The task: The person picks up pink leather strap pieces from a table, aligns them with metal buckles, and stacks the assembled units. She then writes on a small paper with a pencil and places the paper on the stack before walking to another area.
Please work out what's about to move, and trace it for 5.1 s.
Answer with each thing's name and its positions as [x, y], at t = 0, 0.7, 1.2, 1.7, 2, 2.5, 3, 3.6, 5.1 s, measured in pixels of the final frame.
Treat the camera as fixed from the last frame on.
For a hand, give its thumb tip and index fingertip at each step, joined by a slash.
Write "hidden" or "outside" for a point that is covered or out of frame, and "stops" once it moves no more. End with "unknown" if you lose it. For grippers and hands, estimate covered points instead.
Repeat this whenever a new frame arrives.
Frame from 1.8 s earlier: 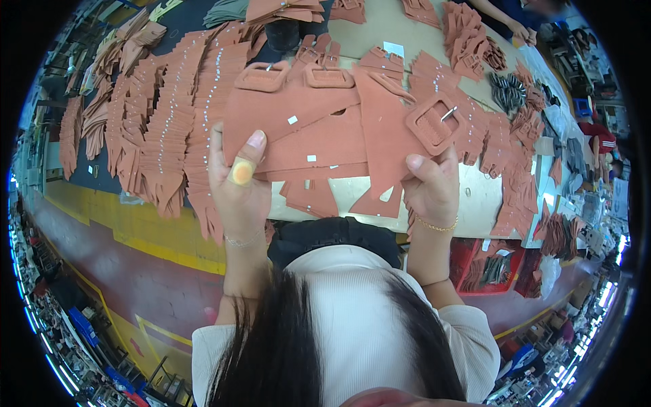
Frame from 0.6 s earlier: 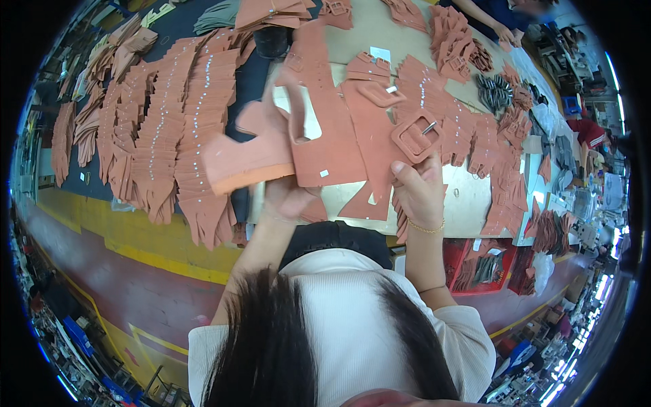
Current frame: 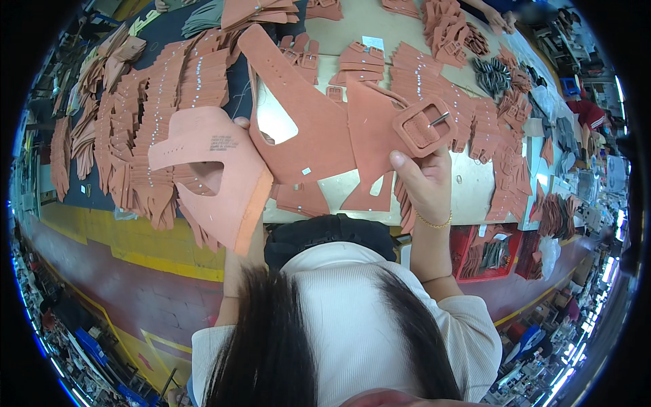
pink leather forked strap pieces: [270, 153] [262, 166] [249, 174] [286, 162] [275, 174] [279, 198] [252, 189] [279, 214] [287, 215]
pink leather piece with two buckles: hidden hidden hidden [249, 122] [253, 124] [273, 121] hidden hidden hidden
pink leather piece with two buckles: [392, 127] [407, 103] [325, 129] [376, 124] [429, 129] [387, 160] [439, 138] [352, 159] [347, 196]
left hand: [206, 151]/[245, 123] [191, 151]/[234, 127] [205, 158]/[233, 127] [243, 139]/[242, 122] [230, 146]/[229, 123] [231, 146]/[234, 117] [193, 207]/[187, 221] [247, 198]/[237, 206] [288, 179]/[279, 202]
right hand: [393, 155]/[404, 116] [446, 121]/[451, 97] [345, 155]/[351, 131] [391, 125]/[394, 115] [453, 116]/[456, 91] [385, 100]/[377, 97] [469, 114]/[459, 88] [373, 104]/[353, 96] [378, 172]/[355, 155]

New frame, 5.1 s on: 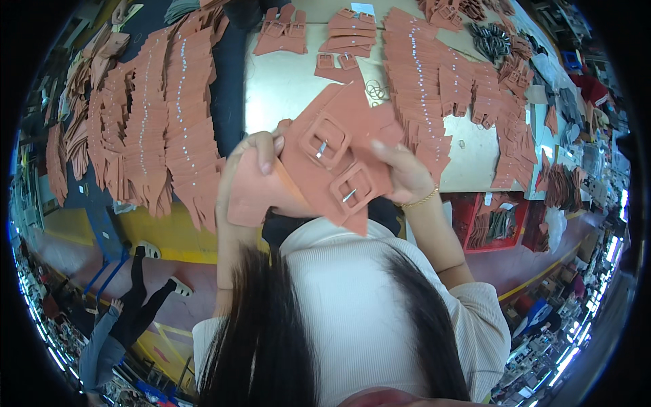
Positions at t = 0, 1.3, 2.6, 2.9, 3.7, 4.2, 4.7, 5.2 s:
pink leather forked strap pieces: [277, 183] [280, 178] [327, 92] [290, 103] [293, 97] [273, 90] [278, 99] [273, 105]
pink leather piece with two buckles: hidden hidden [326, 111] [296, 93] [278, 85] [254, 51] [280, 106] [271, 109]
pink leather piece with two buckles: [341, 158] [356, 145] [392, 118] [384, 103] [339, 64] stops
left hand: [276, 144]/[267, 169] [280, 153]/[284, 184] [294, 94]/[302, 96] [267, 109]/[273, 104] [253, 95]/[258, 93] [236, 76]/[238, 64] [263, 117]/[259, 116] [261, 107]/[274, 110]
right hand: [371, 129]/[347, 115] [431, 100]/[373, 90] [404, 111]/[408, 107] [393, 102]/[391, 88] [317, 99]/[321, 95] [290, 97]/[293, 95] [297, 95]/[297, 96] [288, 101]/[284, 102]

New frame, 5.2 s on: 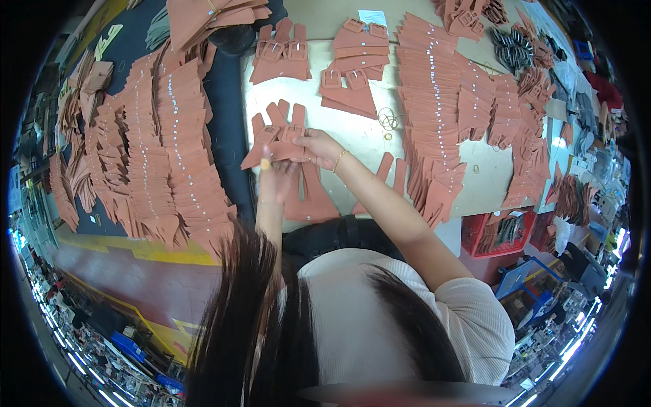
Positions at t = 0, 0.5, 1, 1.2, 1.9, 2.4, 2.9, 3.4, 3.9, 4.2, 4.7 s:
pink leather forked strap pieces: [279, 140] [271, 138] [270, 168] [290, 169] [307, 186] [311, 185] [308, 175] [277, 119] [280, 122] stops
pink leather piece with two buckles: [277, 146] [265, 136] [261, 155] [288, 165] [305, 184] [309, 188] [305, 178] [280, 121] [284, 124] stops
pink leather piece with two buckles: [347, 89] [347, 89] [347, 89] [347, 89] [347, 89] [347, 89] [347, 89] [347, 89] [346, 90] [348, 108] [343, 160]
left hand: [266, 147]/[280, 144] [261, 139]/[257, 123] [261, 157]/[254, 140] [280, 176]/[278, 158] [288, 196]/[289, 181] [294, 198]/[295, 191] [287, 187]/[290, 175] [266, 134]/[264, 129] [267, 135]/[268, 130] stops
right hand: [294, 136]/[289, 135] [295, 150]/[292, 147] [325, 168]/[324, 166] [326, 177]/[313, 170] [322, 186]/[317, 169] [326, 186]/[325, 182] [330, 175]/[325, 167] [370, 108]/[377, 98] [367, 104]/[376, 92] [365, 125]/[366, 121] [353, 147]/[358, 139]

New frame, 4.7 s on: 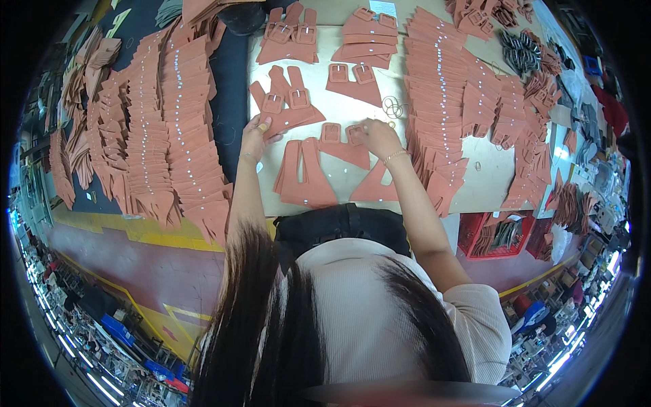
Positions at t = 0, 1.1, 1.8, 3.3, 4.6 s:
pink leather forked strap pieces: [286, 107] [292, 103] [242, 71] [247, 94] hidden
pink leather piece with two buckles: [289, 111] [313, 114] [309, 125] stops
left hand: [269, 117]/[272, 113] [269, 111]/[271, 113] [224, 89]/[225, 79] [226, 106]/[227, 103] unknown
right hand: [355, 133]/[360, 127] [332, 107]/[341, 100] [336, 110]/[338, 101] [364, 142]/[367, 131] [366, 139]/[368, 129]

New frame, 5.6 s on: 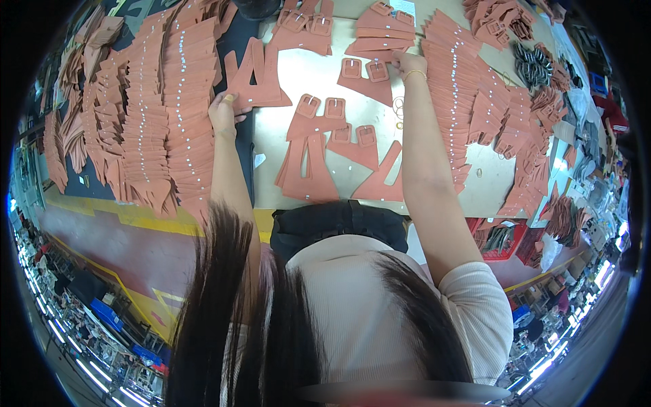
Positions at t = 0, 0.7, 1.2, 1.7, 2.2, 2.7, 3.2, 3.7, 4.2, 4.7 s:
pink leather forked strap pieces: [255, 83] [254, 84] [256, 82] [255, 84] [257, 84] [267, 100] [293, 146] [311, 169] [320, 216] [317, 195]
pink leather piece with two buckles: [354, 146] hidden hidden [362, 154] [366, 135] [388, 123] [379, 159] [444, 151] [373, 155] [383, 156]
pink leather piece with two buckles: [374, 50] [346, 139] [349, 139] [347, 138] [361, 131] [383, 116] [367, 152] [435, 147] [361, 163] [369, 161]
left hand: [233, 94]/[235, 91] [233, 91]/[234, 89] [233, 92]/[233, 88] [233, 92]/[235, 88] [234, 92]/[236, 88] [250, 106]/[258, 85] [255, 162]/[287, 112] [261, 174]/[269, 137] [280, 198]/[274, 176] [248, 187]/[291, 165]
right hand: [393, 50]/[399, 54] [361, 148]/[363, 143] [380, 144]/[381, 142] [369, 146]/[374, 143] [371, 136]/[368, 134] [401, 110]/[396, 93] [411, 130]/[386, 111] [450, 153]/[446, 123] [381, 179]/[359, 156] [388, 167]/[370, 142]

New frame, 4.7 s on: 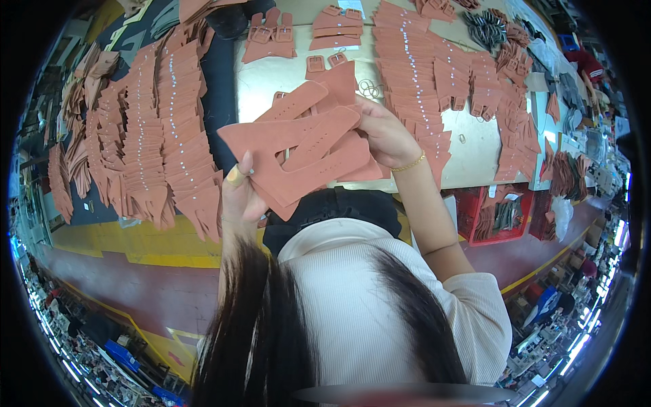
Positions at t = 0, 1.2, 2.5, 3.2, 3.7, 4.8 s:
pink leather forked strap pieces: [290, 155] [284, 181] [273, 179] stops
pink leather piece with two buckles: [346, 114] [362, 131] [370, 130] [364, 135] [365, 132] [369, 130]
pink leather piece with two buckles: [334, 120] [338, 132] [343, 128] [342, 137] [341, 132] [345, 131]
left hand: [226, 151]/[264, 133] [195, 177]/[253, 156] [218, 182]/[238, 155] [196, 167]/[236, 153] [184, 169]/[240, 155] [185, 172]/[237, 158]
right hand: [344, 109]/[327, 97] [359, 119]/[338, 109] [367, 113]/[347, 99] [365, 112]/[343, 112] [388, 93]/[345, 98] [392, 95]/[351, 94]

